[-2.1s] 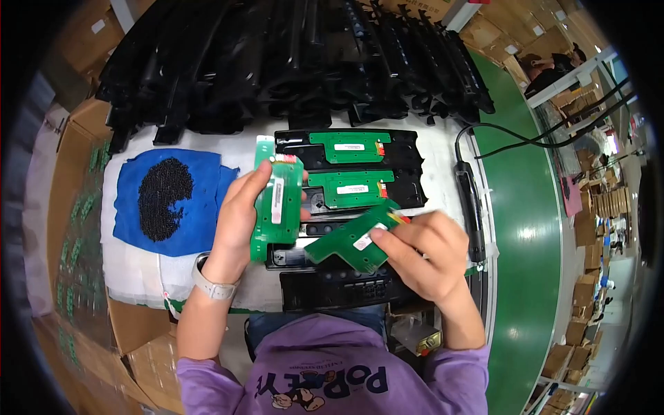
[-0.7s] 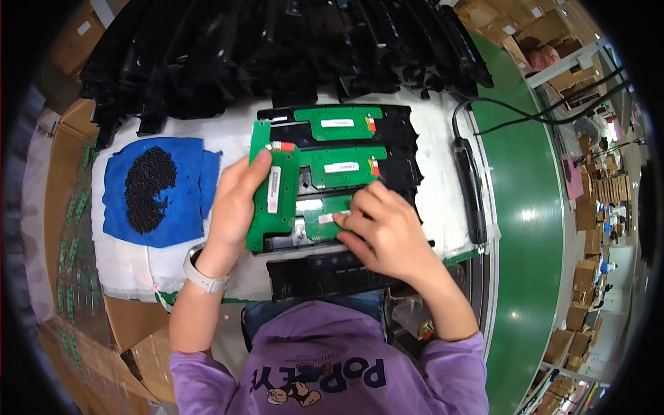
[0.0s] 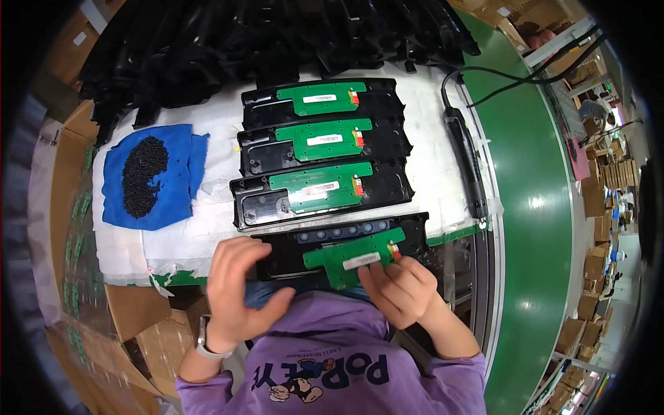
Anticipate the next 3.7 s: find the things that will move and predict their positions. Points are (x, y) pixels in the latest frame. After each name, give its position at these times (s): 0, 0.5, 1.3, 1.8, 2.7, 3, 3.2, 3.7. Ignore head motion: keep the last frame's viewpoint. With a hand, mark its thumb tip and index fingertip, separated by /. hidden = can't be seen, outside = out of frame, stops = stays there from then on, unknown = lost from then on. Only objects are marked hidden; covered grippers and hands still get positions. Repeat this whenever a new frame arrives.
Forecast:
green circuit board with white label: (358, 258) (342, 235) stops
black corded electric screwdriver: (466, 161) (466, 161) (466, 161) (460, 151) (449, 28) outside (428, 1) (440, 10)
left hand: (289, 287)/(270, 248) (308, 275)/(306, 245) (144, 177)/(136, 179) (124, 167)/(123, 165) (270, 98)/(277, 105) (267, 126)/(279, 125) (264, 126)/(276, 130) (272, 128)/(276, 131)
right hand: (376, 284)/(369, 270) (354, 260)/(350, 245) (377, 259)/(379, 246) (466, 179)/(485, 161) (481, 32)/outside outside outside outside

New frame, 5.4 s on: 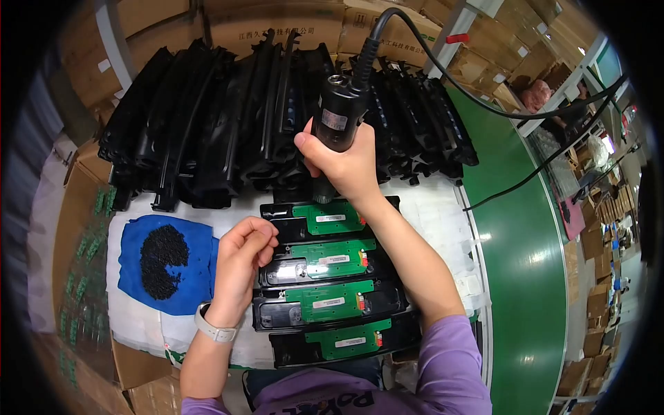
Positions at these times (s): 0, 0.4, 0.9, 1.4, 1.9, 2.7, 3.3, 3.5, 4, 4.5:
black corded electric screwdriver: (335, 135) (381, 136) (392, 149) (410, 185) (416, 187) (362, 150) (345, 148) (362, 151) (402, 185) (382, 162)
left hand: (266, 224)/(276, 234) (286, 236)/(293, 240) (264, 224)/(271, 231) (297, 249)/(307, 254) (301, 258)/(309, 257) (267, 229)/(279, 226) (278, 234)/(290, 248) (293, 243)/(294, 245) (294, 249)/(295, 252) (256, 224)/(266, 224)
right hand: (299, 138)/(311, 143) (339, 137)/(339, 121) (350, 157)/(349, 137) (459, 158)/(415, 134) (452, 163)/(408, 144) (327, 151)/(334, 148) (309, 153)/(320, 162) (326, 154)/(332, 148) (438, 156)/(398, 142) (350, 162)/(345, 150)

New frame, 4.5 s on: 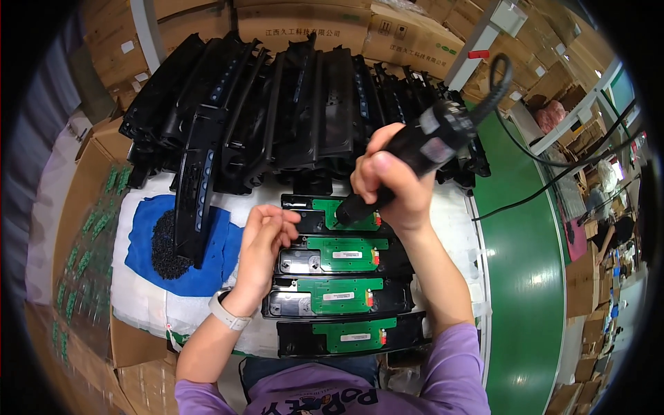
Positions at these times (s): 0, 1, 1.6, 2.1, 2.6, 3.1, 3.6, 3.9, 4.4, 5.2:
black corded electric screwdriver: (407, 161) (391, 167) (422, 176) (427, 155) (419, 147) (408, 146) (404, 145) (401, 145) (442, 178) (450, 187)
left hand: (276, 211)/(286, 213) (298, 222)/(302, 223) (314, 241)/(314, 231) (283, 216)/(294, 220) (282, 224)/(287, 212) (299, 240)/(304, 226) (304, 227)/(315, 233) (292, 226)/(300, 230) (290, 222)/(293, 225) (281, 224)/(286, 233)
right hand: (379, 157)/(374, 147) (354, 171)/(356, 158) (442, 148)/(417, 140) (419, 133)/(406, 130) (387, 142)/(390, 143) (376, 143)/(382, 146) (374, 141)/(379, 147) (377, 153)/(385, 151) (418, 196)/(410, 184) (434, 179)/(419, 176)

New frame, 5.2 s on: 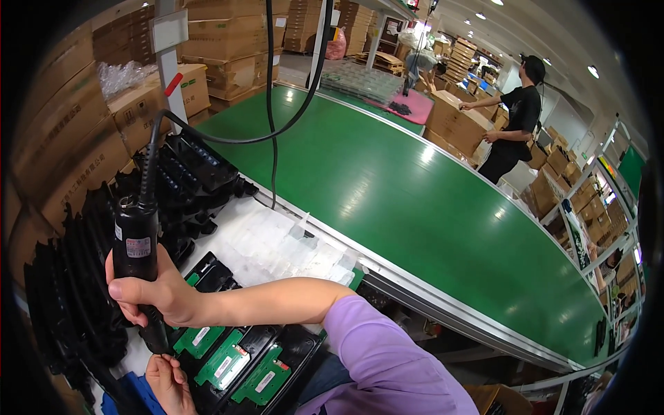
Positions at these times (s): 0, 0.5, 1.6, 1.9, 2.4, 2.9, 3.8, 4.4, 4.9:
black corded electric screwdriver: (140, 270) (132, 282) (149, 237) (142, 246) (144, 270) (145, 277) (147, 258) (142, 275) (139, 282)
left hand: (154, 354)/(163, 356) (157, 360)/(165, 362) (187, 352)/(191, 351) (185, 352)/(187, 348) (176, 353)/(173, 348) (188, 357)/(182, 354) (157, 356)/(153, 340) (160, 349)/(171, 349) (174, 355)/(176, 358)
right hand: (113, 290)/(120, 287) (108, 302)/(120, 304) (131, 254)/(140, 253) (127, 263)/(138, 264) (139, 245)/(125, 253) (136, 253)/(126, 262) (133, 280)/(135, 269) (131, 298)/(135, 290) (138, 264)/(124, 266)

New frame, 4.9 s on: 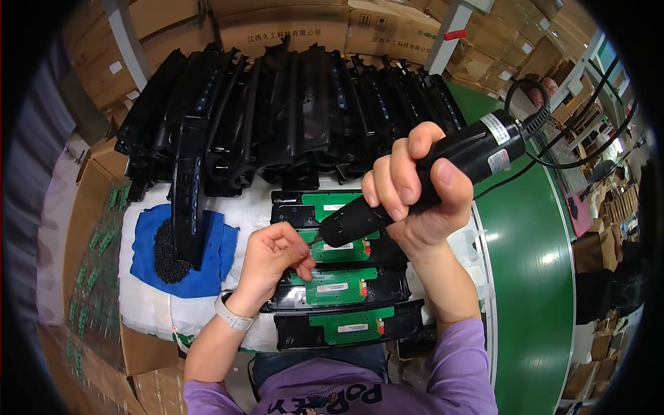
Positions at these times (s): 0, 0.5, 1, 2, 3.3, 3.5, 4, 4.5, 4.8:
black corded electric screwdriver: (425, 178) (420, 187) (422, 151) (401, 153) (416, 137) (453, 138) (482, 154) (513, 198) (445, 174)
black plastic housing with green board: (334, 207) (334, 207) (334, 207) (336, 209) (347, 207) (346, 208) (350, 201) (353, 177) (345, 201)
left hand: (306, 243)/(302, 246) (307, 243)/(303, 246) (276, 218)/(289, 219) (291, 232)/(292, 226) (312, 212)/(310, 196) (314, 199)/(308, 188) (313, 197)/(307, 188) (302, 188)/(296, 179) (311, 195)/(306, 190)
right hand: (451, 167)/(418, 149) (436, 179)/(405, 160) (391, 146)/(389, 141) (365, 153)/(366, 142) (386, 125)/(384, 116) (430, 122)/(424, 112) (476, 135)/(463, 115) (557, 198)/(522, 151) (409, 174)/(405, 143)

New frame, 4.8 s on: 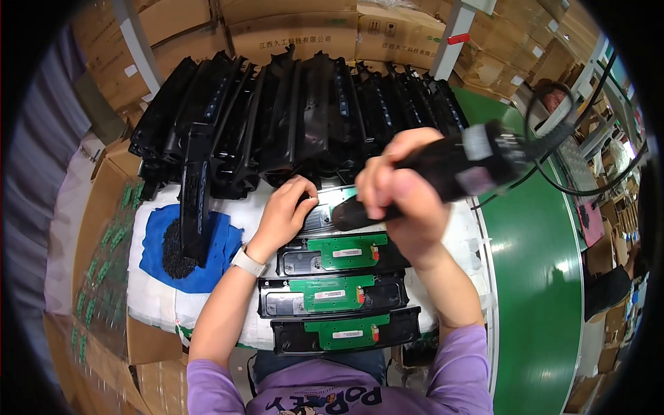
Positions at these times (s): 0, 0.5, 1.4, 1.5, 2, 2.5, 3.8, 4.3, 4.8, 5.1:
black corded electric screwdriver: (431, 178) (345, 186) (425, 160) (426, 160) (417, 167) (368, 141) (408, 155) (474, 179) (465, 170) (462, 175)
black plastic housing with green board: (348, 205) (356, 217) (350, 217) stops
black plastic housing with blue buttons: (196, 193) (196, 193) (196, 193) (196, 193) (196, 193) (196, 193) (189, 169) (209, 93) (209, 102) (201, 115)
left hand: (314, 199)/(308, 194) (310, 200)/(313, 195) (322, 219)/(328, 216) (324, 220)/(326, 215) (331, 227)/(327, 221) (235, 253)/(228, 242) (197, 220)/(170, 193) (227, 100)/(202, 97) (214, 92)/(209, 97) (171, 170)/(172, 167)
right hand: (391, 178)/(391, 148) (314, 184)/(322, 167) (446, 131)/(427, 121) (447, 134)/(433, 122) (403, 152)/(396, 137) (334, 141)/(338, 133) (365, 158)/(372, 137) (404, 192)/(424, 160) (394, 184)/(412, 148) (429, 172)/(431, 136)

